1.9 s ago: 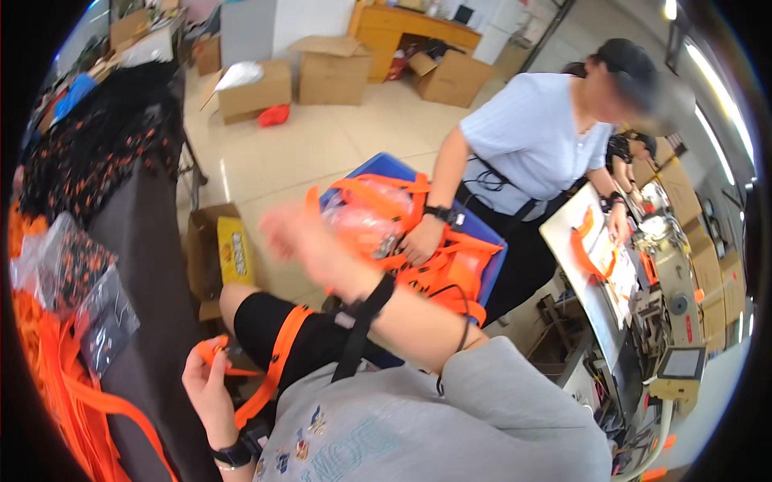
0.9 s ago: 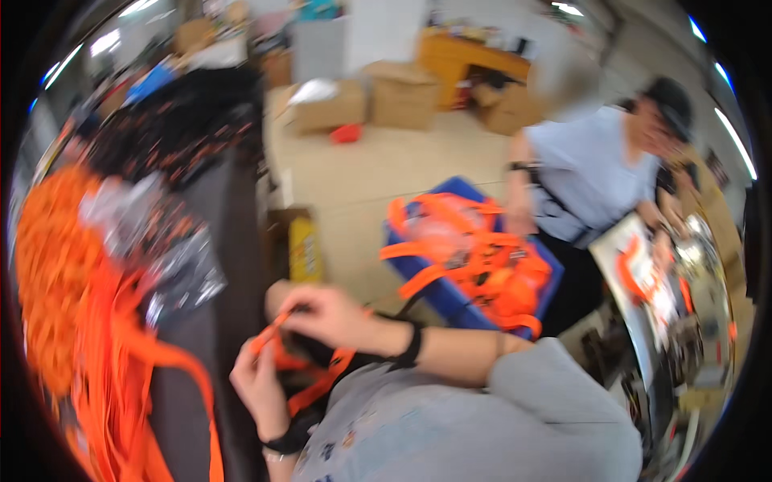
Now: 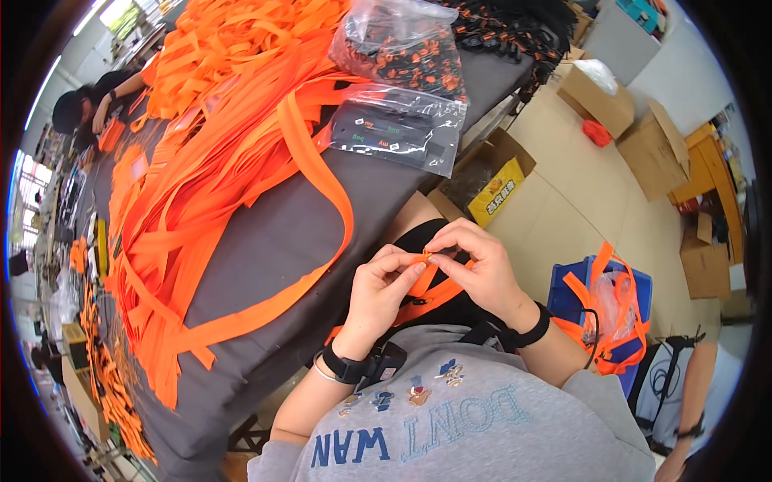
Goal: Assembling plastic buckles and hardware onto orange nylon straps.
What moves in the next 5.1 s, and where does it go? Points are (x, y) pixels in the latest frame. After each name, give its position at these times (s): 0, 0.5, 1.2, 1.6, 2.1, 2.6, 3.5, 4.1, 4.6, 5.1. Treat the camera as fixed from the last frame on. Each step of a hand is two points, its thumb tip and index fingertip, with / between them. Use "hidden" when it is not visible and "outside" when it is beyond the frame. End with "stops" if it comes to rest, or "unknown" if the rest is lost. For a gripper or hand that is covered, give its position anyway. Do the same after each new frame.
orange zipper tape strip: (421, 280) (436, 285) (431, 264) (433, 262) (424, 253) (425, 256) (419, 261) (423, 262) (423, 257) (428, 259)
zipper slider with black pull tab: (431, 255) (445, 257) (435, 244) (442, 241) (407, 226) (413, 231) (401, 267) (407, 267) (420, 257) (414, 266)
left hand: (422, 267)/(426, 260) (437, 264)/(435, 263) (430, 250)/(426, 239) (431, 250)/(432, 237) (415, 242)/(409, 234) (412, 249)/(415, 234) (411, 267)/(419, 243) (410, 267)/(415, 251) (416, 268)/(421, 248) (418, 275)/(424, 256)
right hand: (439, 257)/(432, 249) (455, 260)/(449, 253) (449, 247)/(442, 241) (444, 246)/(439, 235) (434, 247)/(434, 241) (432, 244)/(430, 251) (431, 261)/(431, 247) (428, 264)/(429, 244) (433, 259)/(430, 241) (435, 260)/(431, 244)

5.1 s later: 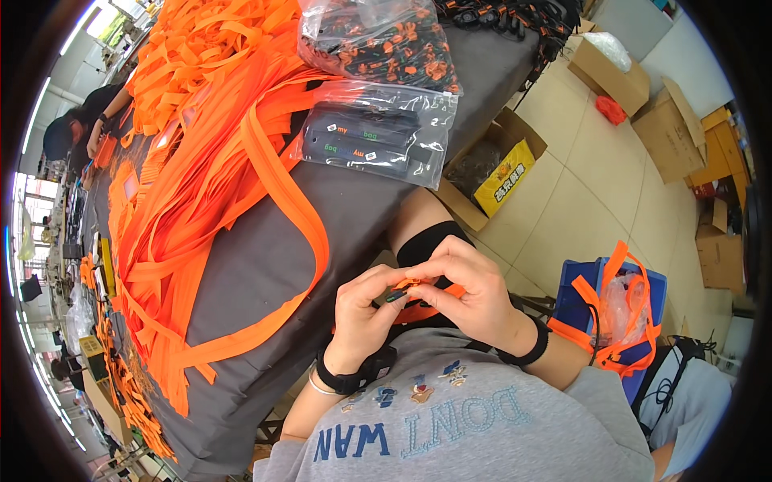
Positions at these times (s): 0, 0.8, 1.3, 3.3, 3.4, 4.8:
orange zipper tape strip: (413, 284) (407, 288) (406, 287) (404, 282) (404, 282) (338, 279)
zipper slider with black pull tab: (397, 293) (393, 294) (400, 288) (394, 265) (394, 265) (310, 219)
left hand: (405, 296)/(410, 278) (397, 296)/(406, 277) (405, 294)/(409, 275) (387, 268)/(404, 269) (385, 266)/(404, 268) (289, 231)/(283, 199)
right hand: (418, 291)/(413, 274) (412, 293)/(412, 278) (413, 290)/(408, 273) (414, 256)/(410, 259) (414, 255)/(410, 259) (325, 242)/(310, 209)

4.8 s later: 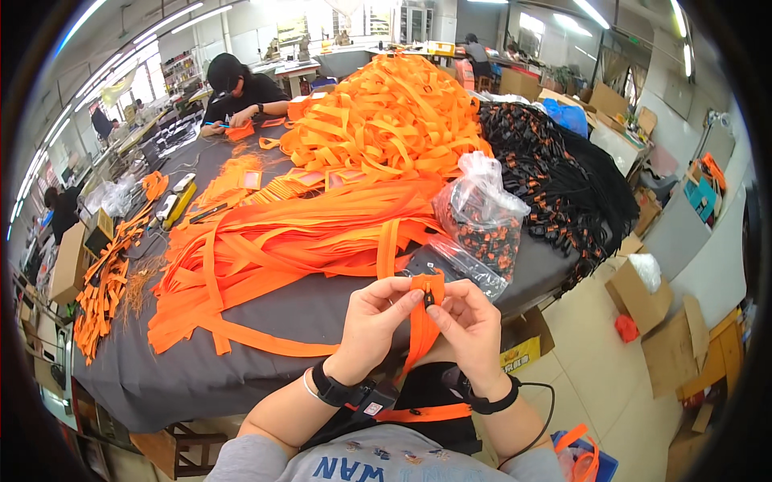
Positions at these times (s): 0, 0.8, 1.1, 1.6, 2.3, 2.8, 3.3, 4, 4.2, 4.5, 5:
orange zipper tape strip: (422, 331) (451, 317) (500, 361) (490, 354) (490, 367) (441, 381) (404, 327) (378, 341) (391, 345) (399, 342) (400, 330)
zipper slider with black pull tab: (428, 298) (441, 344) (527, 356) (528, 352) hidden hidden hidden hidden hidden hidden hidden
left hand: (414, 297)/(420, 282) (439, 335)/(438, 333) (413, 387)/(424, 380) (379, 361)/(394, 348) (449, 398)/(447, 393) (411, 379)/(427, 369) (350, 316)/(346, 315) (390, 328)/(388, 323) (399, 332)/(398, 325) stops
right hand: (429, 311)/(433, 293) (474, 285)/(472, 287) (660, 298)/(651, 292) (647, 323)/(641, 318) (570, 302)/(561, 302) (483, 334)/(475, 320) (458, 333)/(453, 335) (398, 324)/(396, 315) (409, 324)/(409, 319) (412, 331)/(410, 328) (482, 263)/(479, 262)

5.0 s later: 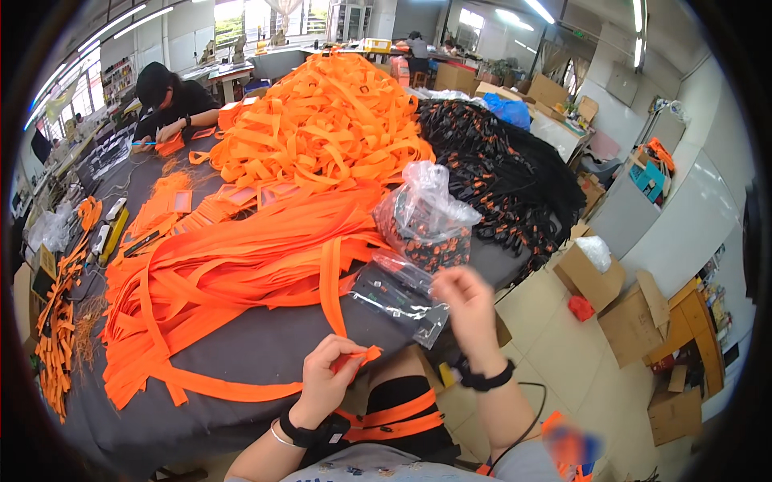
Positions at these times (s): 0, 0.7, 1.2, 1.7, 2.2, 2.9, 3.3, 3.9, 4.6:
orange zipper tape strip: (359, 359) (357, 357) (360, 360) (361, 361) (374, 359) (374, 363) (374, 365) (384, 374) (384, 377)
zipper slider with black pull tab: hidden hidden hidden (466, 200) (415, 345) (391, 351) (383, 351) (405, 353) (401, 365)
left hand: (359, 359)/(362, 353) (360, 354)/(361, 350) (361, 358)/(365, 355) (363, 359)/(366, 355) (377, 355)/(376, 350) (380, 360)/(378, 353) (381, 359)/(379, 352) (384, 367)/(388, 365) (384, 369)/(386, 369)
right hand: (439, 283)/(436, 281) (426, 229)/(428, 225) (419, 226)/(419, 221) (470, 205)/(470, 199) (420, 333)/(407, 325) (395, 353)/(396, 341) (387, 359)/(387, 348) (399, 361)/(400, 351) (395, 369)/(399, 362)

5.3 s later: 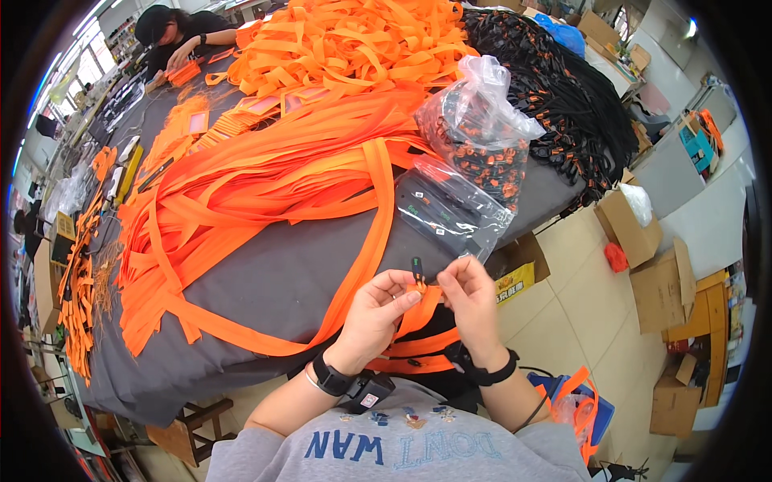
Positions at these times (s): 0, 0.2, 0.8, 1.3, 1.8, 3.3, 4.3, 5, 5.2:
orange zipper tape strip: (419, 313) (411, 311) (413, 311) (404, 308) (410, 307) (432, 313) (442, 315) (443, 321) (440, 323)
zipper slider with black pull tab: (417, 269) (412, 265) (429, 281) (430, 306) (418, 311) (431, 313) (441, 315) (440, 321) (438, 334)
left hand: (416, 294)/(415, 278) (408, 288)/(410, 273) (414, 298)/(421, 284) (419, 311)/(425, 290) (407, 310)/(414, 298) (417, 316)/(424, 307) (422, 318)/(431, 310) stops
right hand: (433, 282)/(443, 273) (425, 294)/(428, 289) (428, 295)/(427, 295) (426, 312)/(429, 301) (414, 319)/(422, 299) (432, 318)/(430, 305) (437, 322)/(440, 308) (440, 327)/(443, 313) (438, 329)/(439, 316)

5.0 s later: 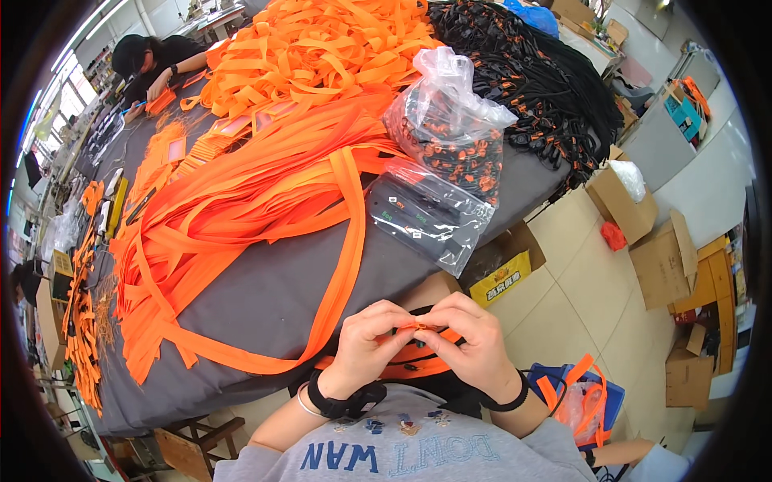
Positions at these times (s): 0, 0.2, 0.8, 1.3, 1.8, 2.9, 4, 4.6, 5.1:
orange zipper tape strip: (422, 329) (419, 332) (409, 321) (407, 331) (472, 321) (379, 345) (359, 365) stops
orange zipper tape strip: (340, 292) (340, 292) (340, 292) (340, 292) (340, 292) (340, 292) (353, 295) (322, 284) (328, 291)
zipper slider with black pull tab: (420, 329) (418, 342) (415, 333) (423, 338) (430, 342) (380, 340) (363, 356) hidden hidden
left hand: (409, 332)/(415, 321) (407, 329)/(414, 321) (411, 323)/(413, 323) (416, 313)/(418, 325) (405, 350)/(411, 342) (397, 370)/(401, 353) (239, 303)/(246, 273) (360, 296)/(381, 278) (377, 297)/(400, 292)
right hand: (422, 334)/(423, 320) (420, 336)/(419, 323) (423, 314)/(419, 312) (434, 296)/(431, 301) (588, 263)/(579, 268) (410, 281)/(405, 260) (491, 230)/(484, 219) (394, 330)/(386, 325) (406, 291)/(406, 280)

